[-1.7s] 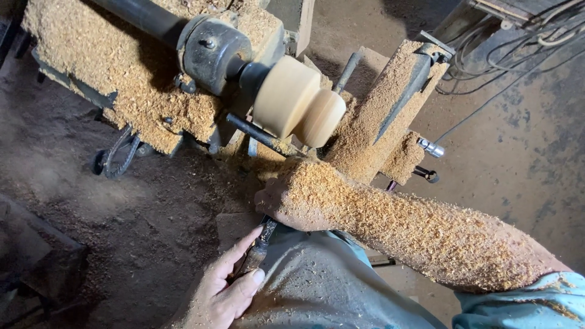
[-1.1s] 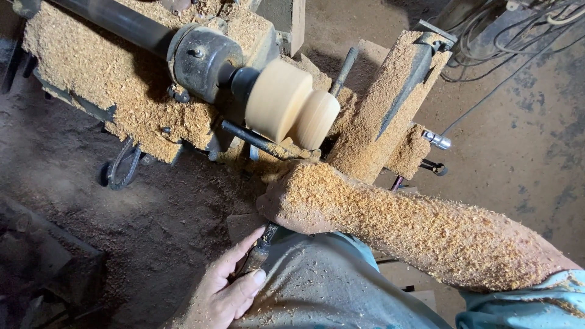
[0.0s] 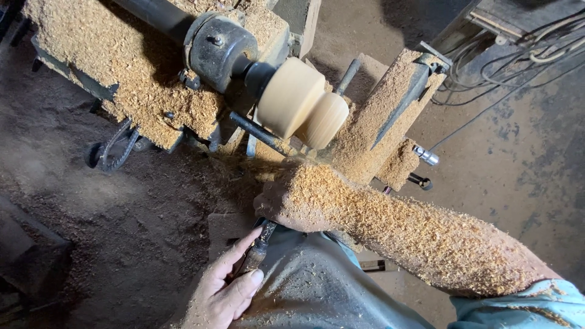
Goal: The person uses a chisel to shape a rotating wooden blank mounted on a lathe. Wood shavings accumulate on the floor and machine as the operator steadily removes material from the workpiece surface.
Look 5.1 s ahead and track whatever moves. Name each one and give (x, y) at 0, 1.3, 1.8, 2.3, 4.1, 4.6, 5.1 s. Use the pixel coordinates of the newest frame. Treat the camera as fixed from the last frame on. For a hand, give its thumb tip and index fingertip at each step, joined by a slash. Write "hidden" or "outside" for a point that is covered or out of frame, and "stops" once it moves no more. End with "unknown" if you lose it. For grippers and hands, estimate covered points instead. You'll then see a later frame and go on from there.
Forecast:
wood-handled turning chisel: (267, 230) (260, 225) (253, 230) (245, 231) (220, 233) (231, 227) (239, 227)
left hand: (258, 276)/(261, 229) (253, 271)/(253, 226) (244, 275)/(246, 230) (238, 274)/(238, 228) (227, 272)/(229, 227) (227, 271)/(225, 226) (235, 272)/(233, 226)
right hand: (267, 196)/(272, 202) (262, 183)/(255, 179) (261, 188)/(246, 183) (273, 181)/(257, 173) (219, 162)/(213, 173) (222, 184)/(213, 182) (238, 182)/(234, 128)

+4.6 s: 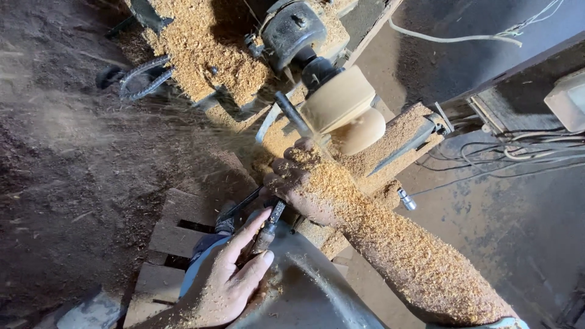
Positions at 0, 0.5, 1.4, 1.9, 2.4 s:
wood-handled turning chisel: (277, 212) (280, 215) (282, 219) (293, 218) (293, 221)
left hand: (266, 252)/(268, 209) (269, 256)/(271, 212) (279, 258)/(281, 217) (285, 254)/(286, 215) (288, 257)/(291, 216)
right hand: (280, 168)/(272, 163) (289, 172)/(306, 122) (305, 159)/(310, 137) (335, 171)/(323, 170) (295, 171)/(288, 175)

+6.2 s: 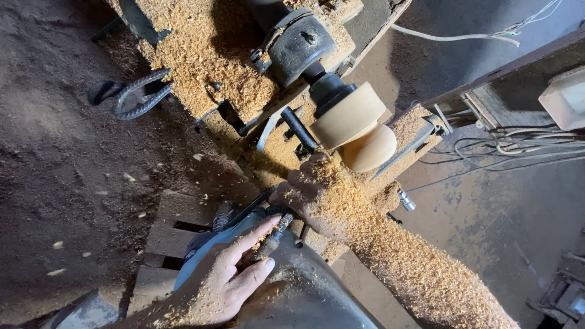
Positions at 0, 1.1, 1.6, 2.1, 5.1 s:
wood-handled turning chisel: (284, 222) (287, 224) (291, 225) (290, 221) (299, 230)
left hand: (267, 258)/(278, 213) (269, 261)/(282, 217) (271, 261)/(284, 219) (275, 262)/(283, 218) (278, 266)/(289, 225)
right hand: (330, 154)/(329, 173) (325, 158)/(328, 179) (325, 166)/(338, 177) (329, 162)/(324, 168) (342, 183)/(349, 195)

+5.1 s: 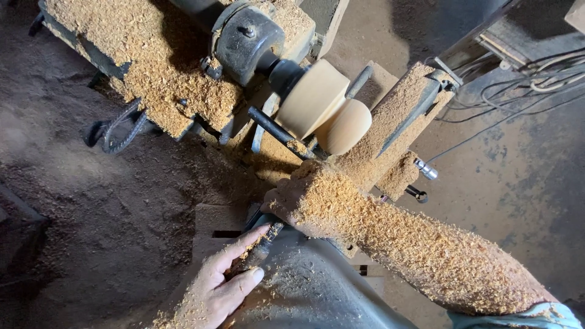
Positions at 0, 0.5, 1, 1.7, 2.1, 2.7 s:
wood-handled turning chisel: (275, 229) (267, 231) (264, 227) (256, 225) stops
left hand: (259, 270)/(268, 226) (250, 272)/(259, 228) (245, 271)/(251, 228) (243, 270)/(251, 224) (238, 271)/(244, 226) (239, 270)/(243, 226)
right hand: (312, 173)/(320, 185) (268, 181)/(270, 177) (299, 170)/(296, 180) (294, 149)/(291, 165) (245, 191)/(259, 200) (292, 159)/(279, 159)

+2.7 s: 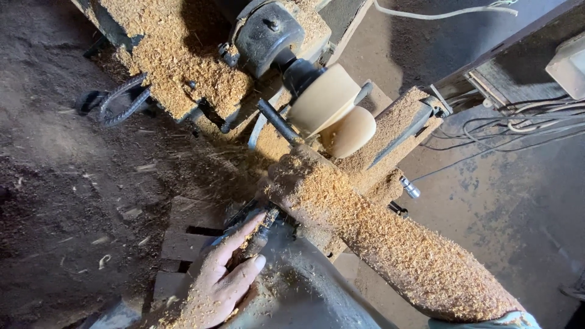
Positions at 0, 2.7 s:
wood-handled turning chisel: (271, 216) (290, 228)
left hand: (261, 255)/(264, 215) (270, 267)/(282, 226)
right hand: (312, 158)/(301, 157) (290, 192)/(294, 202)

